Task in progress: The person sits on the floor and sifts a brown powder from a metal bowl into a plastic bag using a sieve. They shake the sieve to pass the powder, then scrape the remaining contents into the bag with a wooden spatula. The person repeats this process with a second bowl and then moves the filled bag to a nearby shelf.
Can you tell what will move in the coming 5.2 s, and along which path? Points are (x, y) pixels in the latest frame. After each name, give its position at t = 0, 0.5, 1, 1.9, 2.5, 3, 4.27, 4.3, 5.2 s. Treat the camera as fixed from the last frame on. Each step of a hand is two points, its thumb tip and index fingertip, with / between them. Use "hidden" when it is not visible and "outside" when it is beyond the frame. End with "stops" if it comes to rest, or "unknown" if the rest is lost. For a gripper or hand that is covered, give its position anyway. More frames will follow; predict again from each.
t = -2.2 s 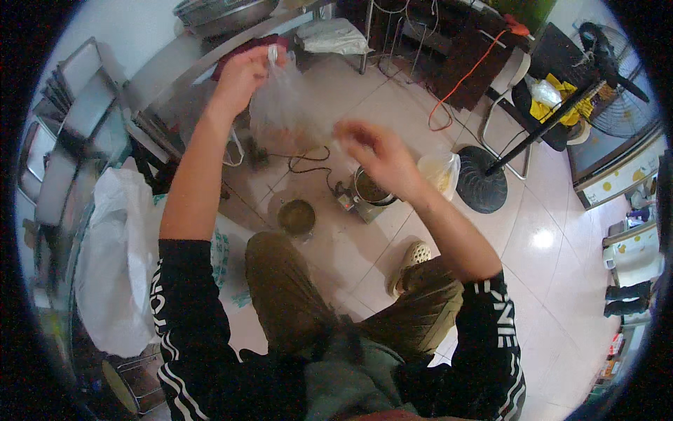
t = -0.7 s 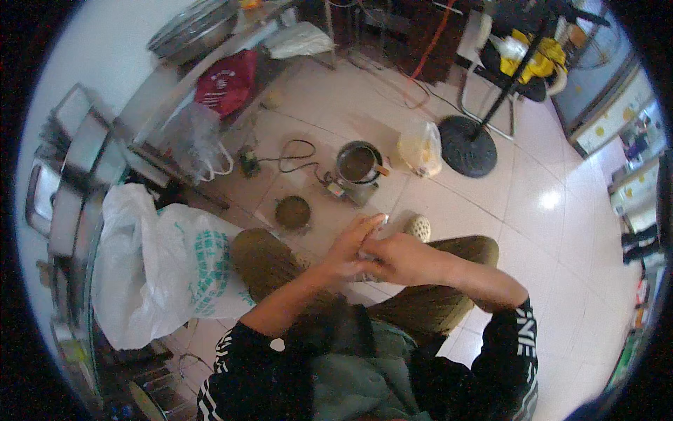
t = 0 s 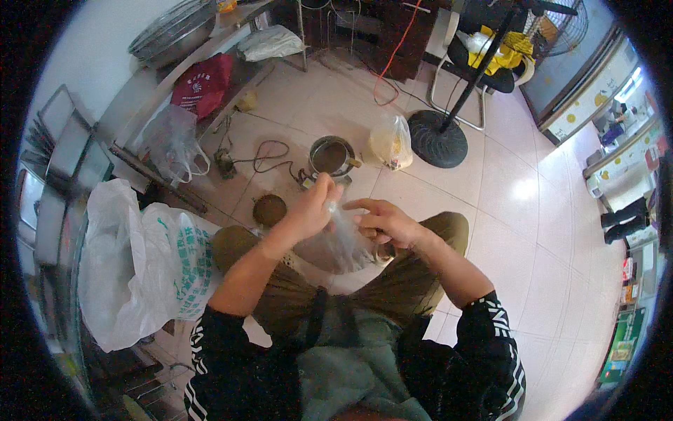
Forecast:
clear plastic bag of brown powder: (336, 242) (356, 244) (345, 245) (536, 167) (654, 183) (652, 192) (598, 65) (596, 62) (544, 28)
left hand: (343, 191)/(333, 192) (342, 225)/(359, 201) (344, 231)/(345, 216) (425, 122)/(431, 119) (648, 159)/(644, 168) (651, 167)/(650, 173) (585, 50)/(586, 51) (586, 49)/(586, 51) (551, 27)/(553, 30)
right hand: (356, 216)/(346, 220) (365, 216)/(362, 235) (352, 232)/(352, 243) (601, 224)/(594, 230) (655, 164)/(651, 161) (654, 180)/(651, 175) (605, 73)/(603, 71) (602, 68)/(600, 66) (549, 35)/(548, 34)

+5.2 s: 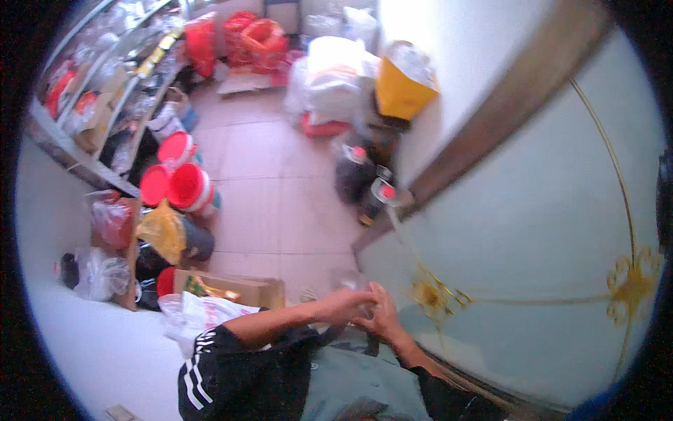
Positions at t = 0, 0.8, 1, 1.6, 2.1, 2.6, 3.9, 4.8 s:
clear plastic bag of brown powder: (349, 284) (227, 117) (218, 103) (185, 91) (155, 77) hidden hidden hidden
left hand: (361, 307)/(374, 302) (210, 94)/(214, 93) (199, 83)/(201, 81) (154, 137)/(156, 138) (180, 138)/(186, 139) (186, 123)/(187, 128) (274, 103)/(274, 104) (322, 209)/(326, 209)
right hand: (360, 309)/(366, 290) (234, 125)/(236, 123) (226, 104)/(226, 103) (182, 87)/(182, 87) (143, 88)/(142, 89) (156, 91)/(155, 93) (179, 135)/(181, 138) (245, 226)/(245, 231)

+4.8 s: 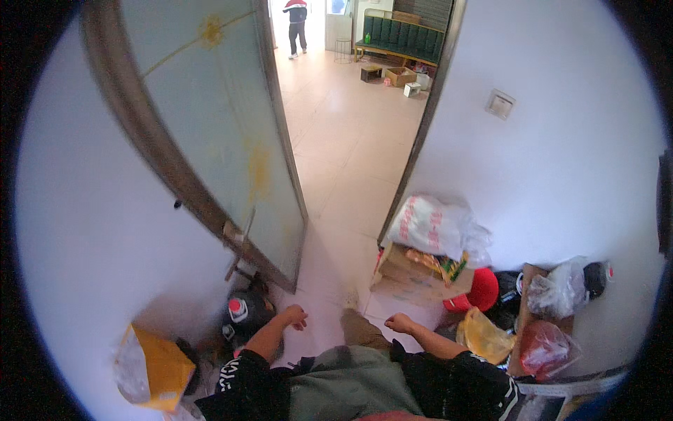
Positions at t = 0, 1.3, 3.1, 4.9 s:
round metal bowl of brown powder: hidden hidden (487, 148) (486, 120)
left hand: (301, 318)/(297, 317) (318, 144)/(316, 145) (476, 135)/(475, 135) (486, 112)/(487, 116)
right hand: (384, 325)/(385, 323) (401, 175)/(402, 179) (442, 120)/(438, 121) (470, 149)/(466, 150)

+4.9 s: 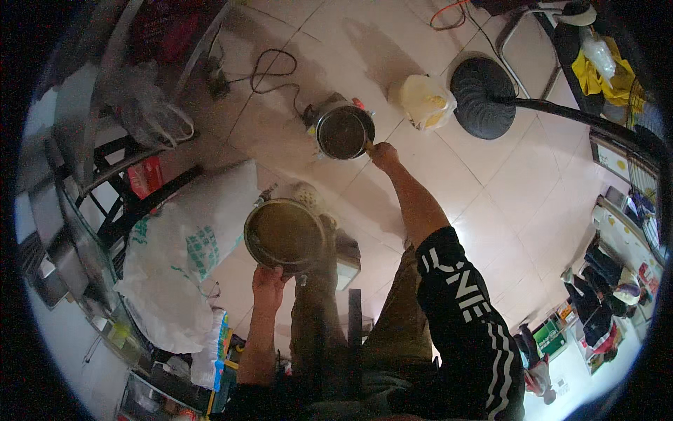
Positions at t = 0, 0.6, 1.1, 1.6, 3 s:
round metal bowl of brown powder: (284, 235) (284, 237) (365, 261) (551, 282) (621, 245)
wooden-handled spatula: (369, 146) (401, 145) (535, 347) (584, 350) (634, 290)
left hand: (279, 269)/(271, 250) (278, 277)/(271, 254) (339, 341)/(333, 309) (548, 353)/(558, 324) (621, 268)/(620, 262)
right hand: (366, 151)/(376, 153) (412, 155)/(414, 155) (489, 353)/(490, 332) (561, 352)/(558, 337) (630, 285)/(627, 282)

